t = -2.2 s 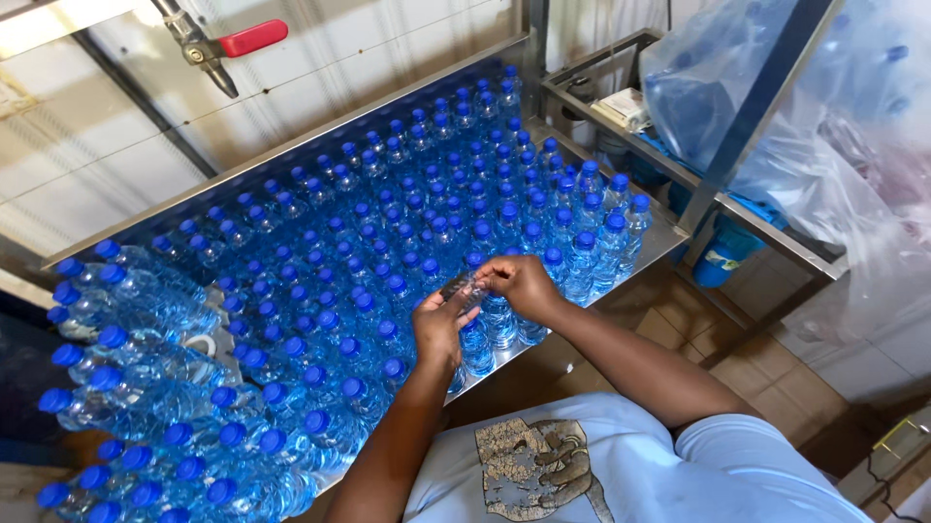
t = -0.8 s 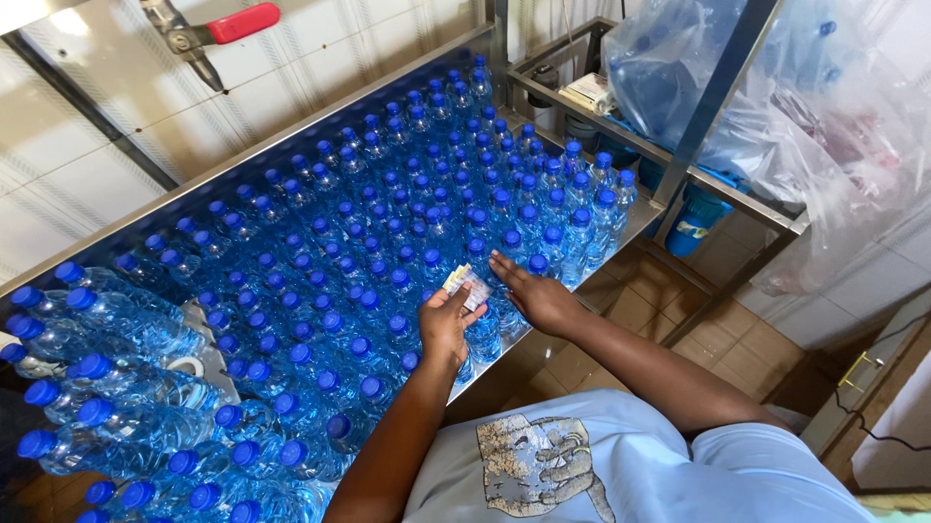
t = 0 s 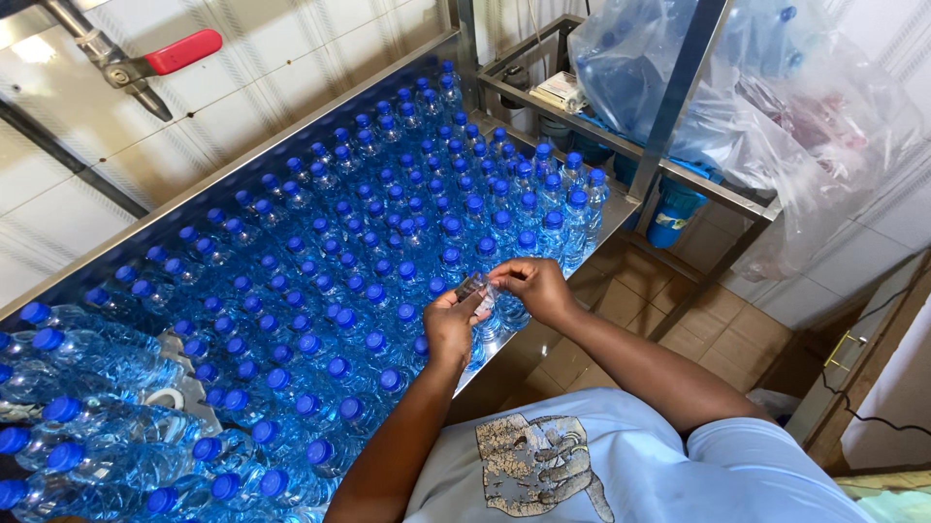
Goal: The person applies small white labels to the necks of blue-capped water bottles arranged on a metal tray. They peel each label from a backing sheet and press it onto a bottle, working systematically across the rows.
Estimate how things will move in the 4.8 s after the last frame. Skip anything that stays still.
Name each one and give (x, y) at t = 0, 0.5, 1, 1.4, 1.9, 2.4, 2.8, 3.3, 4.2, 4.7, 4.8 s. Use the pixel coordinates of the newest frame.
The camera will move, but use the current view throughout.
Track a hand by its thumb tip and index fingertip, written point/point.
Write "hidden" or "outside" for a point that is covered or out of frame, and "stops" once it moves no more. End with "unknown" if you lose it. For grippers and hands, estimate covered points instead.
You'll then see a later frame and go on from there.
stack of small clear and white labels: (473, 293) (465, 287) (457, 285) (470, 288) (494, 286) (499, 283) (458, 277) (461, 283) (414, 332) (394, 340) (397, 341)
small clear neck label: (489, 282) (519, 247) (534, 235) hidden hidden hidden hidden hidden hidden hidden hidden
left hand: (488, 293)/(483, 292) (476, 286)/(472, 284) (463, 283)/(459, 286) (476, 286)/(472, 289) (509, 288)/(506, 287) (514, 282)/(509, 280) (466, 280)/(461, 276) (469, 290)/(467, 287) (431, 333)/(430, 329) (402, 338)/(402, 334) (404, 337)/(405, 332)
right hand: (489, 284)/(487, 281) (524, 251)/(522, 242) (537, 243)/(536, 236) (529, 256)/(514, 238) (512, 289)/(510, 285) (527, 293)/(518, 284) (516, 277)/(509, 269) (514, 282)/(501, 255) (470, 313)/(458, 304) (469, 318)/(463, 308) (456, 325)/(451, 316)

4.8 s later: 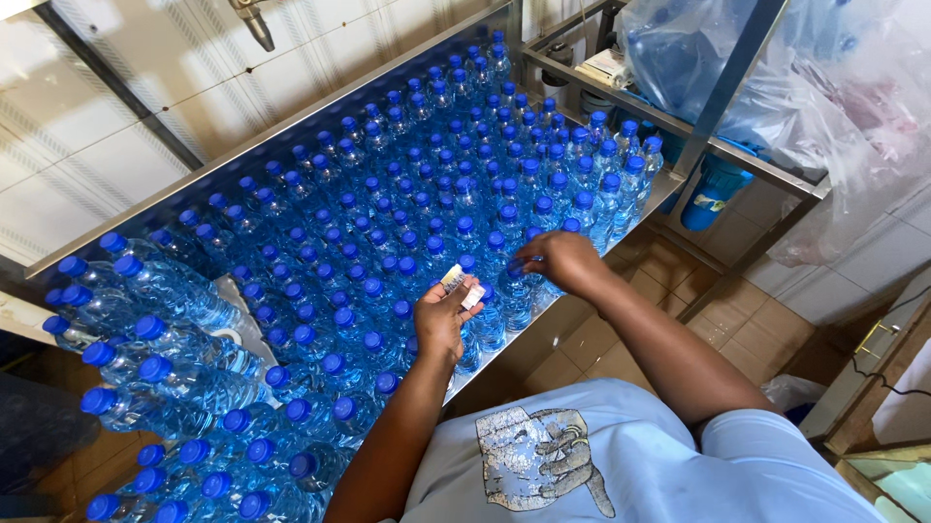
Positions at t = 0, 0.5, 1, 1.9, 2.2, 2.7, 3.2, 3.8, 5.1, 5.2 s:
stack of small clear and white labels: (463, 286) (473, 278) (478, 272) (448, 266) (446, 264) (452, 260) (452, 263) (423, 266) stops
left hand: (471, 281)/(468, 279) (477, 273)/(478, 270) (492, 269)/(487, 264) (450, 260)/(450, 260) (448, 261)/(447, 261) (453, 259)/(453, 258) (463, 263)/(459, 262) (429, 262)/(426, 259) (430, 271)/(426, 272) (430, 274)/(426, 273)
right hand: (518, 276)/(513, 267) (516, 282)/(507, 250) (496, 263)/(493, 258) (480, 242)/(477, 228) (492, 284)/(483, 248) (489, 292)/(482, 236) (466, 264)/(461, 251) (467, 229)/(462, 222) (441, 276)/(433, 273) (441, 275)/(433, 279)

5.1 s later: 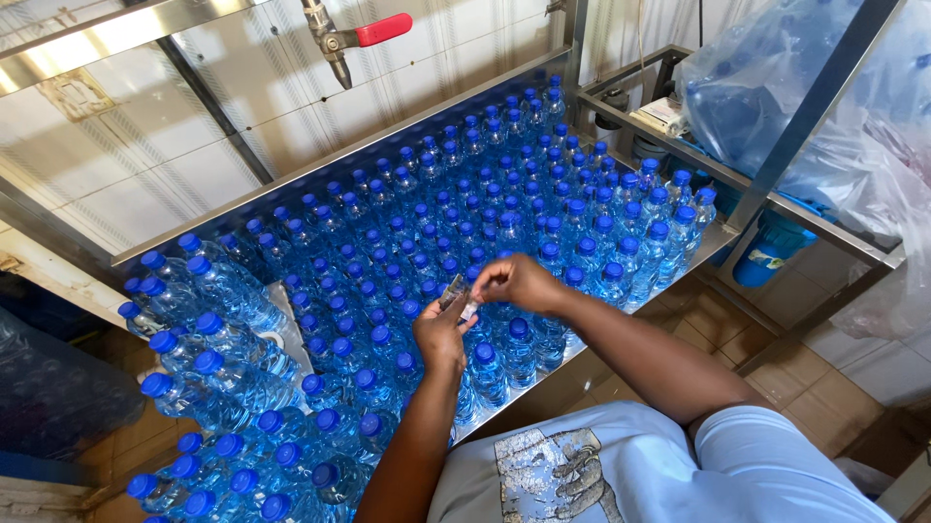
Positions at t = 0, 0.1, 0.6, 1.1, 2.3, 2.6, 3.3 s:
stack of small clear and white labels: (458, 298) (459, 300) (439, 304) (441, 306) (398, 312) (395, 317) (435, 313)
left hand: (467, 299)/(463, 299) (467, 302)/(463, 301) (443, 302)/(438, 305) (441, 304)/(441, 307) (399, 309)/(396, 313) (394, 313)/(393, 317) (442, 316)/(441, 316)
right hand: (477, 305)/(470, 301) (477, 305)/(469, 307) (468, 279)/(464, 270) (462, 299)/(456, 273) (444, 295)/(443, 287) (440, 296)/(442, 290) (439, 328)/(438, 308)

